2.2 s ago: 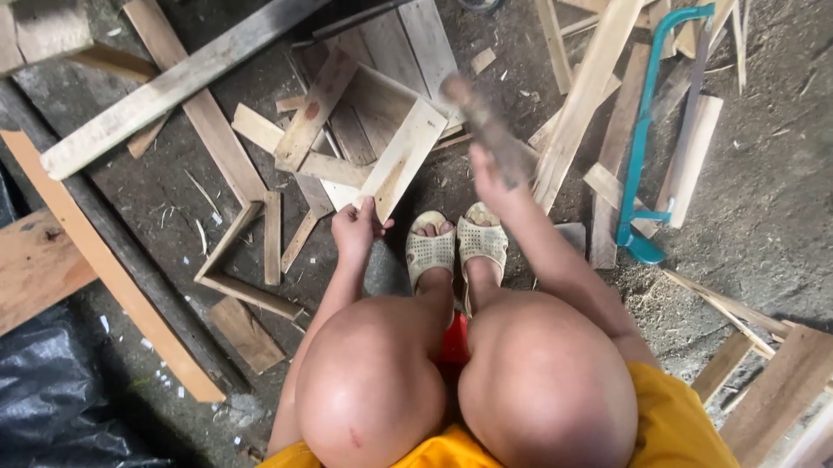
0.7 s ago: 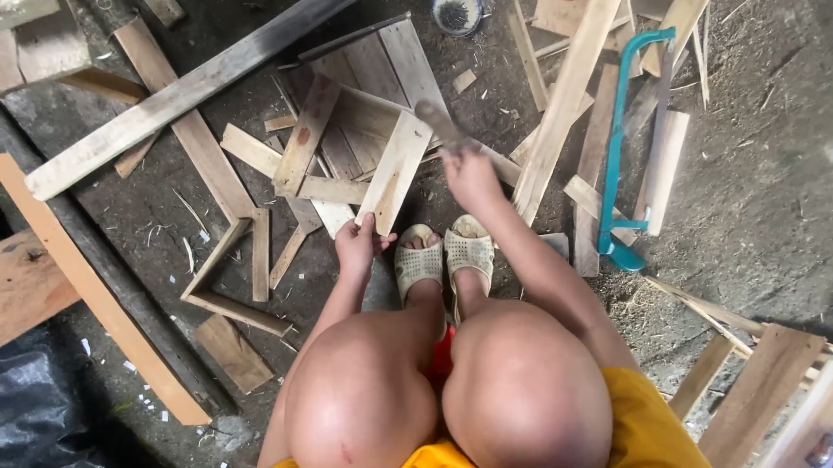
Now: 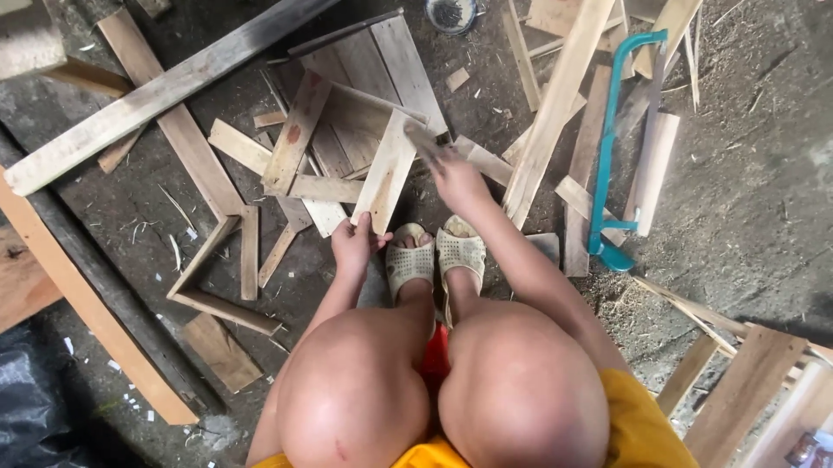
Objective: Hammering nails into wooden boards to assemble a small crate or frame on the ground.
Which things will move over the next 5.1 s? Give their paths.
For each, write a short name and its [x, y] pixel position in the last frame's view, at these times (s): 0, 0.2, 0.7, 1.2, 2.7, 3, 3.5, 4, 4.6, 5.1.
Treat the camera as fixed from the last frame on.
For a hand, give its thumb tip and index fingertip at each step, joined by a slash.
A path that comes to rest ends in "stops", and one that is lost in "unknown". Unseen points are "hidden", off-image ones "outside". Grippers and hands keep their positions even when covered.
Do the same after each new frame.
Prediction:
claw hammer: [429, 149] [456, 121] [505, 121] [521, 172] [617, 221] [618, 222] [614, 216] [624, 240] stops
wooden frame with two slats: [344, 153] [343, 155] [341, 158] [339, 158] [368, 145] [365, 136] [363, 136] [358, 140] stops
left hand: [360, 216]/[365, 224] [358, 218]/[364, 225] [361, 223]/[361, 227] [362, 224]/[364, 228] [386, 203]/[384, 204] [375, 204]/[372, 197] [378, 202]/[372, 202] [373, 210]/[365, 215] [374, 213]/[361, 213] [372, 213]/[364, 220]
right hand: [435, 166]/[440, 159] [444, 146]/[452, 153] [475, 144]/[479, 136] [510, 180]/[517, 195] [603, 232]/[617, 233] [604, 232]/[616, 235] [597, 207]/[611, 192] [593, 330]/[585, 344] [484, 369]/[504, 387] [654, 312]/[569, 353]

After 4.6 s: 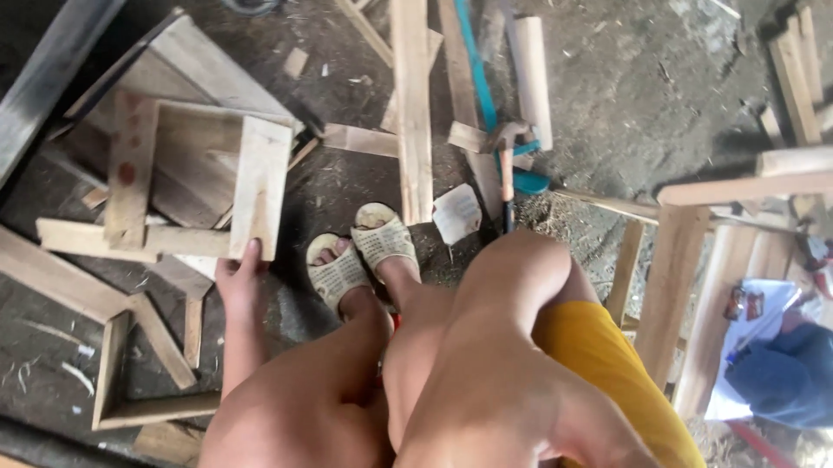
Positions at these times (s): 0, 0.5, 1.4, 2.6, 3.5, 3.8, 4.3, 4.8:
claw hammer: [506, 166] [506, 166] [506, 166] [497, 156] [396, 112] [294, 151] stops
wooden frame with two slats: [198, 178] [191, 185] [188, 169] [179, 174] [181, 171] stops
left hand: [251, 244]/[241, 248] [246, 246]/[245, 255] [237, 236]/[232, 246] [274, 234]/[213, 189] [258, 248]/[218, 183] stops
right hand: [335, 391]/[368, 395] [410, 283]/[383, 348] [458, 183]/[464, 173] [486, 175]/[508, 177] [420, 137]/[413, 133] [328, 171]/[326, 160] [327, 179]/[330, 164] [326, 173]/[335, 163]

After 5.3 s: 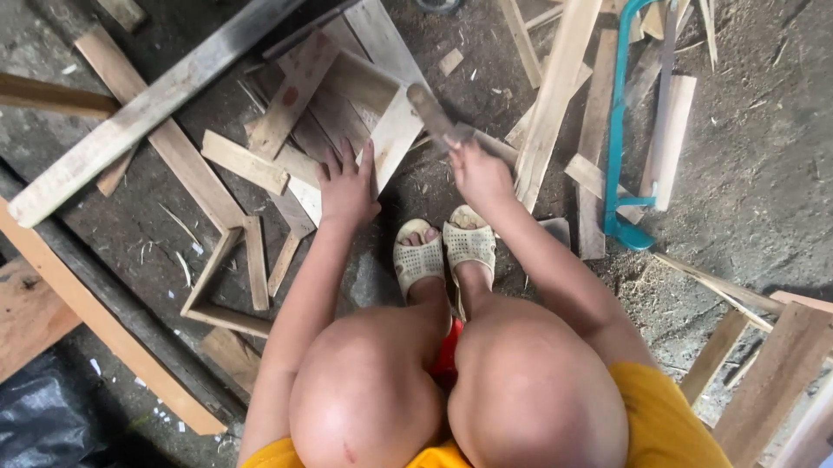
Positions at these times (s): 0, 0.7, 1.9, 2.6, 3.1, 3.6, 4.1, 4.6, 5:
claw hammer: [439, 124] [448, 133] [528, 151] [533, 152] [547, 151] [584, 145] [571, 166] stops
wooden frame with two slats: [338, 117] [336, 113] [342, 114] [345, 119] [343, 122] [339, 119] [335, 109] [357, 96] [340, 93]
left hand: [374, 204]/[365, 137] [374, 202]/[367, 136] [377, 199]/[358, 141] [383, 206]/[362, 151] [328, 182]/[294, 169] [354, 193]/[349, 198] [346, 183]/[343, 186] [342, 163]/[339, 166] [329, 158]/[325, 156]
right hand: [455, 154]/[463, 149] [449, 141]/[460, 142] [515, 176]/[519, 187] [520, 176]/[520, 193] [538, 174]/[538, 179] [573, 170]/[591, 171] [563, 185]/[580, 187] stops

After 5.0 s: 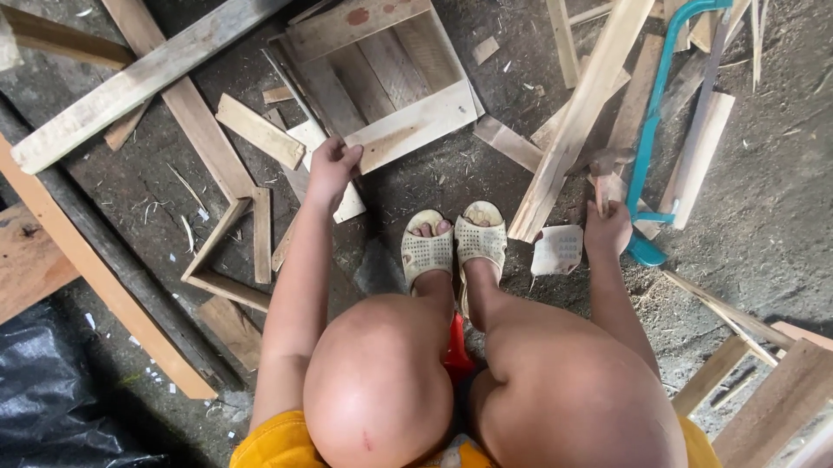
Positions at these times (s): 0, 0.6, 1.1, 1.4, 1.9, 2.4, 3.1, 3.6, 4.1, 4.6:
left hand: [358, 146]/[354, 144] [358, 151]/[346, 151] [358, 150]/[336, 150] [357, 150]/[335, 150] [356, 152]/[328, 154] [356, 151]/[337, 158] stops
right hand: [594, 203]/[612, 205] [593, 206]/[613, 207] [594, 205]/[613, 208] [595, 206]/[613, 207] [598, 205]/[606, 213] [595, 191]/[623, 187] outside outside outside outside

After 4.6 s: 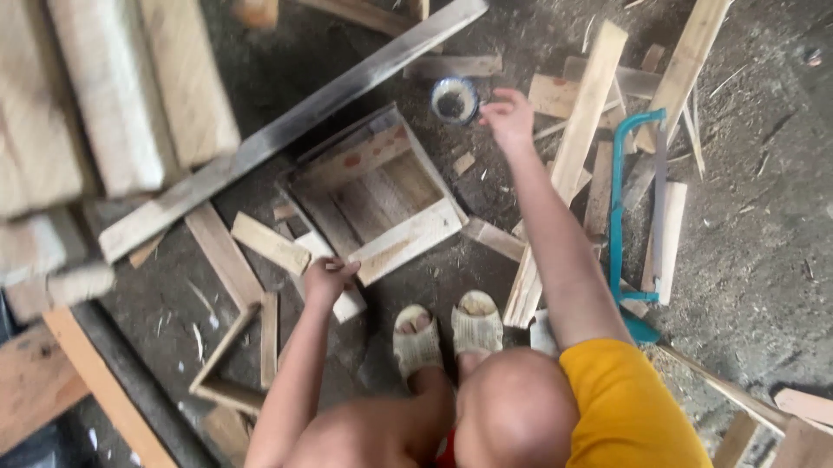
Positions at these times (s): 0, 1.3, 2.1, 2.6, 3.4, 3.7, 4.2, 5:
wooden frame with two slats: [372, 203] [379, 199] [376, 187] stops
small metal nail: hidden hidden [382, 233] [364, 245] [366, 246] [368, 246] [375, 241] [446, 214]
left hand: [360, 264]/[342, 266] [366, 259]/[348, 264] [352, 248]/[344, 249] [356, 251]/[350, 250] [364, 254]/[360, 248] [368, 251]/[365, 247] [382, 269]/[360, 234] [368, 253]/[357, 228]
right hand: [484, 111]/[496, 90] [474, 86]/[483, 64] [388, 237]/[384, 216] [369, 248]/[365, 243] [379, 249]/[371, 228] [380, 250]/[374, 230] [382, 243]/[377, 211] [449, 219]/[461, 189]

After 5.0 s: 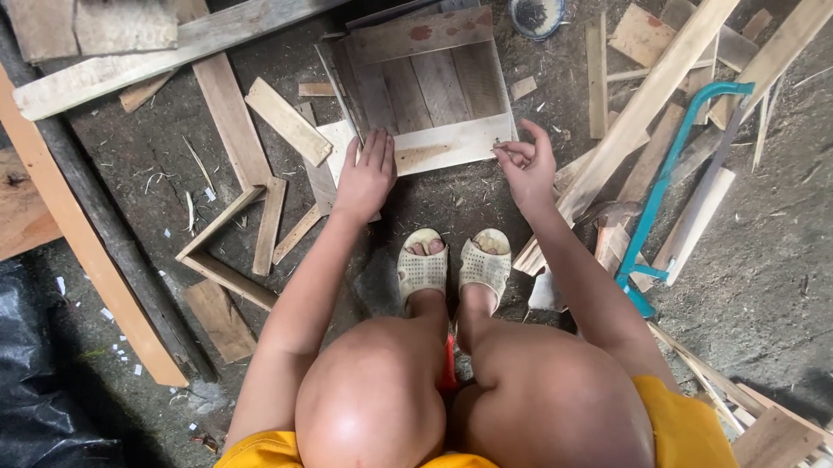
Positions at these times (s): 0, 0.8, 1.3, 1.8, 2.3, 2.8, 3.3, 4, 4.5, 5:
claw hammer: [605, 234] [605, 234] [605, 234] [605, 234] [605, 234] [605, 234] [605, 234] [605, 234] [601, 237] [635, 211]
small metal nail: [496, 146] [498, 154] [476, 155] [396, 150] [395, 150] [392, 155] [394, 151] hidden hidden hidden
left hand: [393, 167]/[390, 135] [391, 177]/[384, 131] [401, 177]/[384, 135] [399, 174]/[384, 137] [398, 173]/[383, 134] [398, 170]/[383, 136] [396, 158]/[367, 122] [413, 164]/[403, 146] [409, 166]/[380, 129] [405, 164]/[374, 128]
right hand: [498, 152]/[522, 121] [501, 158]/[524, 127] [476, 159]/[492, 128] [401, 152]/[396, 146] [402, 154]/[396, 148] [400, 158]/[390, 153] [407, 160]/[404, 134] [516, 201]/[524, 182] [595, 258]/[618, 262] [615, 229]/[622, 231]

